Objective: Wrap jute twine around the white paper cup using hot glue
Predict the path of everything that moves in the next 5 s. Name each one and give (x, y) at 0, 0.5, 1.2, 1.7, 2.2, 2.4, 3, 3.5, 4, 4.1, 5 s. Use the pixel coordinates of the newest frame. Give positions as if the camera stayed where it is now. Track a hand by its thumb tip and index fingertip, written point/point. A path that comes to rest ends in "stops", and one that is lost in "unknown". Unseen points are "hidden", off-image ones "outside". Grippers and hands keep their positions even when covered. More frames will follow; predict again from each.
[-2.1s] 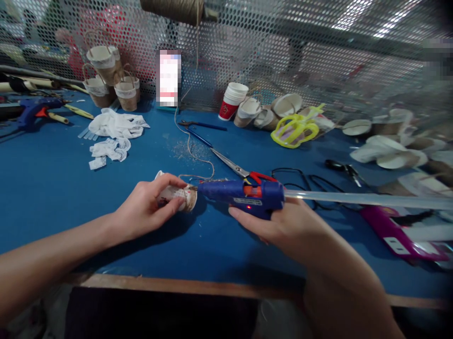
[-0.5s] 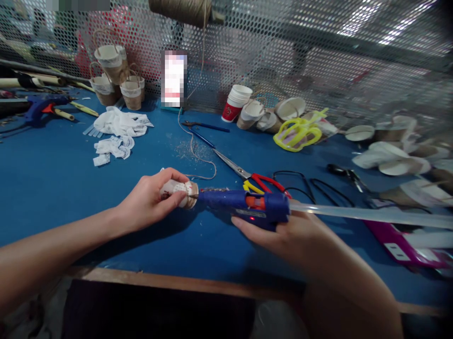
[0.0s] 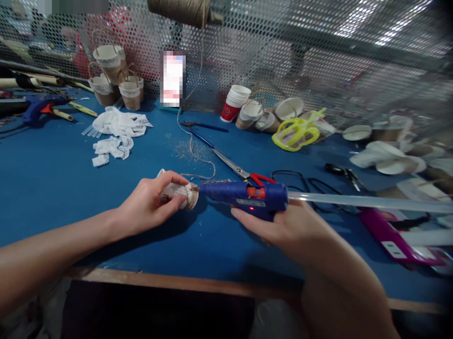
white paper cup partly wrapped in twine: (178, 192) (179, 196) (182, 199) (187, 204) (185, 204) (183, 203) (185, 210) (186, 212) (185, 212) (184, 208) (173, 181)
blue hot glue gun: (253, 197) (242, 189) (264, 150) (253, 155) (256, 159) stops
jute twine strand: (203, 161) (203, 161) (203, 161) (203, 161) (209, 162) (214, 166) (210, 171) (203, 171) (199, 170) (196, 167) (195, 151)
left hand: (182, 197)/(186, 186) (182, 203)/(190, 192) (184, 207)/(192, 195) (187, 219)/(201, 209) (187, 209)/(194, 193) (190, 205)/(192, 190) (190, 211)/(194, 197) (186, 216)/(195, 202) (184, 223)/(194, 213) (184, 214)/(190, 201) (180, 177)/(182, 165)
right hand: (249, 209)/(230, 214) (225, 202)/(244, 217) (252, 153)/(258, 162) (234, 156)/(234, 170) (202, 169)/(202, 174) (210, 169)/(209, 173) (203, 172)/(205, 180) (195, 178)/(199, 187) (190, 182)/(194, 192) (196, 173)/(196, 185) (187, 196)/(196, 196)

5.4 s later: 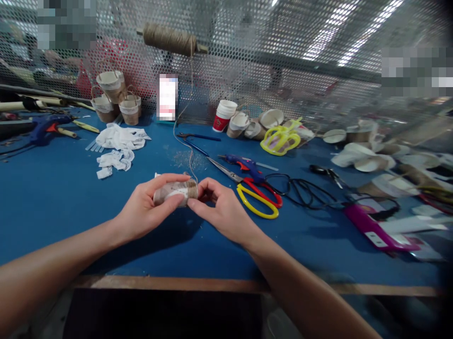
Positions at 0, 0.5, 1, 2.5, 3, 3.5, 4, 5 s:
blue hot glue gun: (245, 164) (245, 164) (245, 164) (256, 186) (252, 190) (251, 190) (250, 194) (248, 198)
left hand: (184, 195)/(189, 181) (180, 189)/(186, 184) (177, 190)/(185, 185) (180, 203)/(188, 197) (181, 204)/(189, 200) (181, 203)/(190, 200) (180, 202)/(188, 197) (181, 201)/(187, 195)
right hand: (188, 201)/(200, 200) (186, 202)/(197, 202) (244, 149)/(240, 154) (235, 202)/(251, 214) (233, 205)/(256, 218) (233, 206)/(254, 217) (232, 210)/(256, 222) (234, 213)/(251, 225)

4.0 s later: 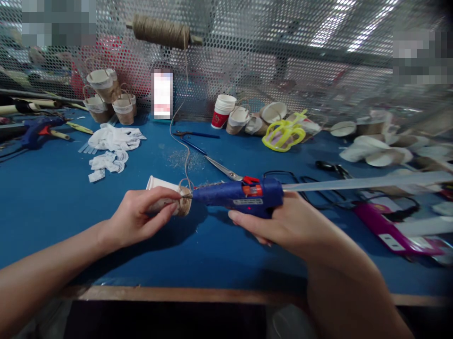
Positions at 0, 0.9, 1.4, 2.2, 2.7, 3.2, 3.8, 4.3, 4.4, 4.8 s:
white paper cup partly wrapped in twine: (170, 199) (170, 198) (170, 198) (170, 199) (170, 199) (170, 199) (171, 201) (165, 191) (162, 187) (166, 192)
blue hot glue gun: (246, 196) (243, 201) (248, 199) (248, 196) (244, 197) (242, 202) (245, 193) (247, 171) (254, 156) (246, 152)
left hand: (172, 205)/(180, 200) (173, 204)/(180, 198) (172, 207)/(181, 201) (172, 207)/(181, 202) (174, 204)/(181, 199) (172, 204)/(179, 198) (173, 208)/(182, 205) (166, 192)/(172, 189) (162, 186)/(167, 183) (168, 196)/(174, 193)
right hand: (227, 214)/(253, 227) (229, 217)/(247, 230) (230, 215)/(247, 223) (229, 213)/(242, 219) (226, 214)/(234, 218) (226, 218)/(239, 228) (226, 209)/(243, 221) (233, 190)/(243, 197) (240, 169)/(248, 172) (244, 154)/(247, 155)

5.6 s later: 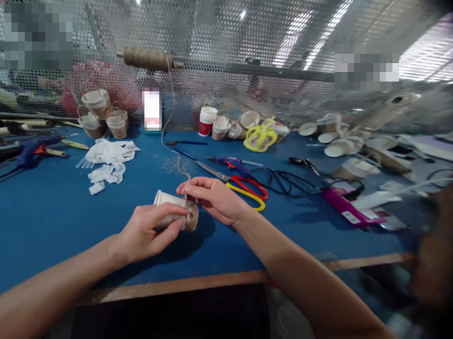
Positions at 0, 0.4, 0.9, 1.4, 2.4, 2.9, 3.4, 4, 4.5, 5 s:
white paper cup partly wrapped in twine: (176, 210) (177, 216) (178, 216) (177, 215) (177, 216) (171, 200) (168, 198) (174, 209) (173, 205) (172, 203)
blue hot glue gun: (233, 166) (233, 166) (233, 166) (233, 166) (233, 166) (233, 166) (233, 166) (233, 166) (233, 166) (232, 147)
jute twine strand: (183, 171) (195, 174) (193, 176) (187, 177) (182, 180) (160, 161) stops
left hand: (179, 220)/(187, 215) (180, 213)/(184, 208) (178, 214)/(184, 210) (179, 217)/(184, 215) (178, 220)/(183, 216) (174, 211)/(180, 205) (175, 198)/(177, 186) (177, 213)/(186, 201) (172, 207)/(179, 200) (172, 205)/(178, 197)
right hand: (182, 188)/(183, 191) (194, 182)/(195, 186) (189, 185)/(192, 188) (185, 191)/(188, 194) (179, 197)/(185, 200) (184, 189)/(179, 198) (178, 206)/(178, 186) (192, 190)/(173, 194) (231, 151)/(227, 157) (233, 162)/(233, 157)

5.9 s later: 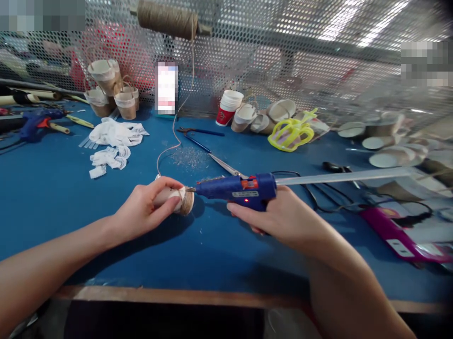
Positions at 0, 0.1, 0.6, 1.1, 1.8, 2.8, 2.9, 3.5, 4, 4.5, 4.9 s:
blue hot glue gun: (243, 189) (241, 189) (242, 193) (244, 194) (241, 195) (242, 198) (242, 198) (244, 203) (244, 205) (242, 209) (244, 200)
right hand: (224, 205)/(246, 220) (224, 205)/(247, 220) (227, 202)/(237, 212) (229, 204)/(242, 216) (230, 205)/(238, 216) (235, 205)/(234, 216) (236, 205)/(233, 216) (231, 211)/(245, 220) (231, 213)/(242, 223) (234, 213)/(240, 226) (235, 205)/(244, 217)

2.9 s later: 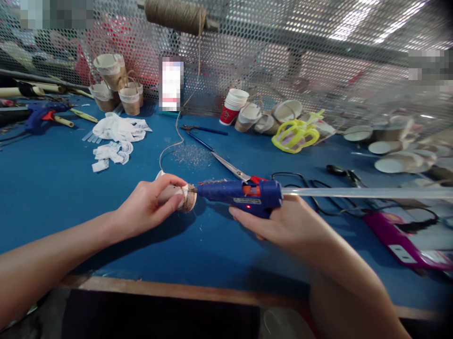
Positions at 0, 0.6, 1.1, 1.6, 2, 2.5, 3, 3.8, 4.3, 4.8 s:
blue hot glue gun: (246, 195) (248, 200) (249, 202) (245, 206) (248, 197) (241, 189) (248, 195) (243, 190) (245, 191) (246, 201)
right hand: (238, 204)/(235, 215) (233, 209)/(246, 218) (233, 211)/(243, 222) (236, 212)/(241, 225) (237, 203)/(246, 216) (227, 203)/(245, 216) (234, 205)/(246, 217) (230, 200)/(246, 212) (229, 205)/(250, 220) (235, 210)/(237, 220)

